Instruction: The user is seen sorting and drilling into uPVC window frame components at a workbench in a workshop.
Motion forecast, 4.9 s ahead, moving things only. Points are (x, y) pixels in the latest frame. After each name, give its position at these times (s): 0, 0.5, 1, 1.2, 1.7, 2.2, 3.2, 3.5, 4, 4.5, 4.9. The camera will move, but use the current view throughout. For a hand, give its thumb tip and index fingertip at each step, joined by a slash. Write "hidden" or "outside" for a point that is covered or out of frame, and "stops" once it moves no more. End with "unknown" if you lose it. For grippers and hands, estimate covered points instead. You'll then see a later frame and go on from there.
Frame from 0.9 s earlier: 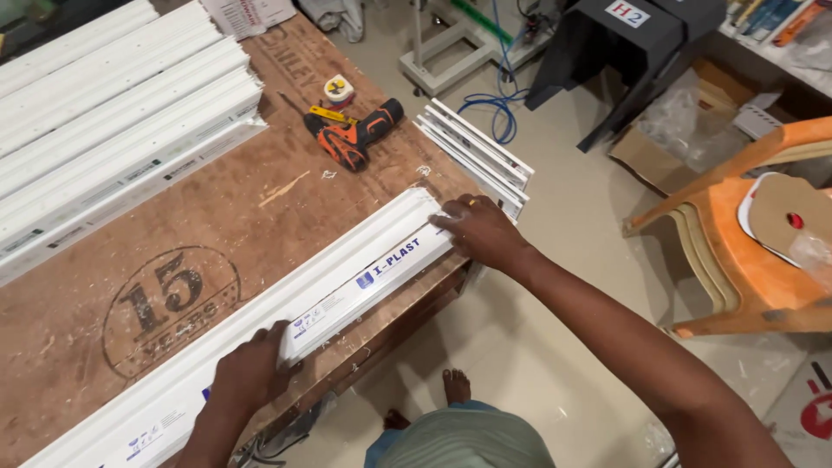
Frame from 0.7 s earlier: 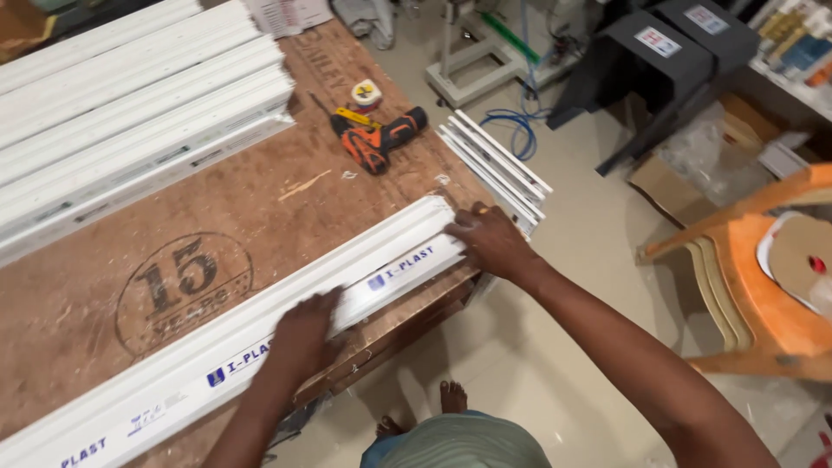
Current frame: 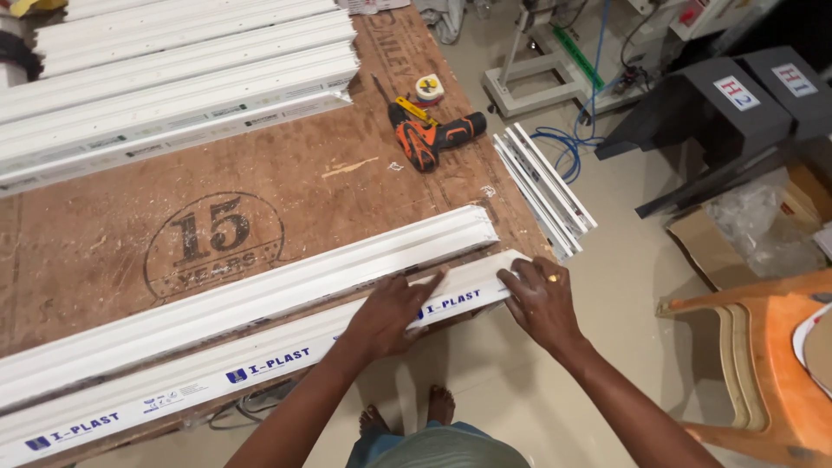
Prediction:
white uPVC frame profile with I-PLAST label: (263, 358) (267, 349) (263, 342) (274, 347) (280, 342) (272, 331) (260, 334) (263, 333) (260, 329) (253, 323) (253, 323)
orange and black cordless drill: (426, 139) (426, 139) (426, 139) (426, 139) (431, 143) (533, 230) (511, 258) (507, 256) (496, 247) (462, 225) (450, 218)
left hand: (419, 332)/(440, 268) (416, 324)/(437, 279) (418, 321)/(429, 276) (418, 321)/(431, 271) (425, 314)/(429, 258) (416, 309)/(421, 248) (415, 313)/(416, 249) (417, 312)/(418, 249) (421, 313)/(417, 246) (473, 242)/(475, 162) (455, 222)/(467, 162)
right hand: (507, 296)/(500, 274) (494, 299)/(500, 278) (496, 206)/(500, 180) (467, 149)/(451, 114) (450, 158)/(412, 105) (526, 256)/(509, 192) (502, 289)/(483, 239) (500, 288)/(477, 237) (485, 277)/(463, 232) (457, 267)/(453, 241) (446, 260)/(445, 238)

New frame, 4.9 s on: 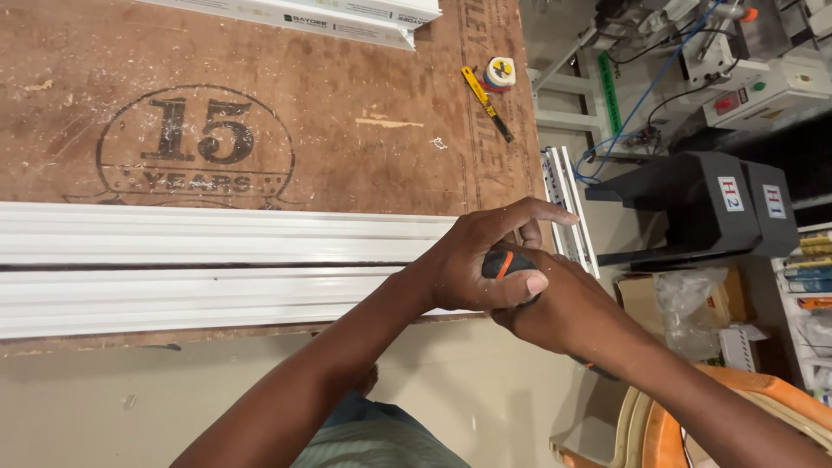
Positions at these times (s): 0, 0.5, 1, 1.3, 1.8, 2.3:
left hand: (538, 288)/(567, 222) (537, 276)/(560, 216) (542, 279)/(565, 223) (543, 281)/(562, 228) (539, 280)/(556, 232) (534, 272)/(548, 232)

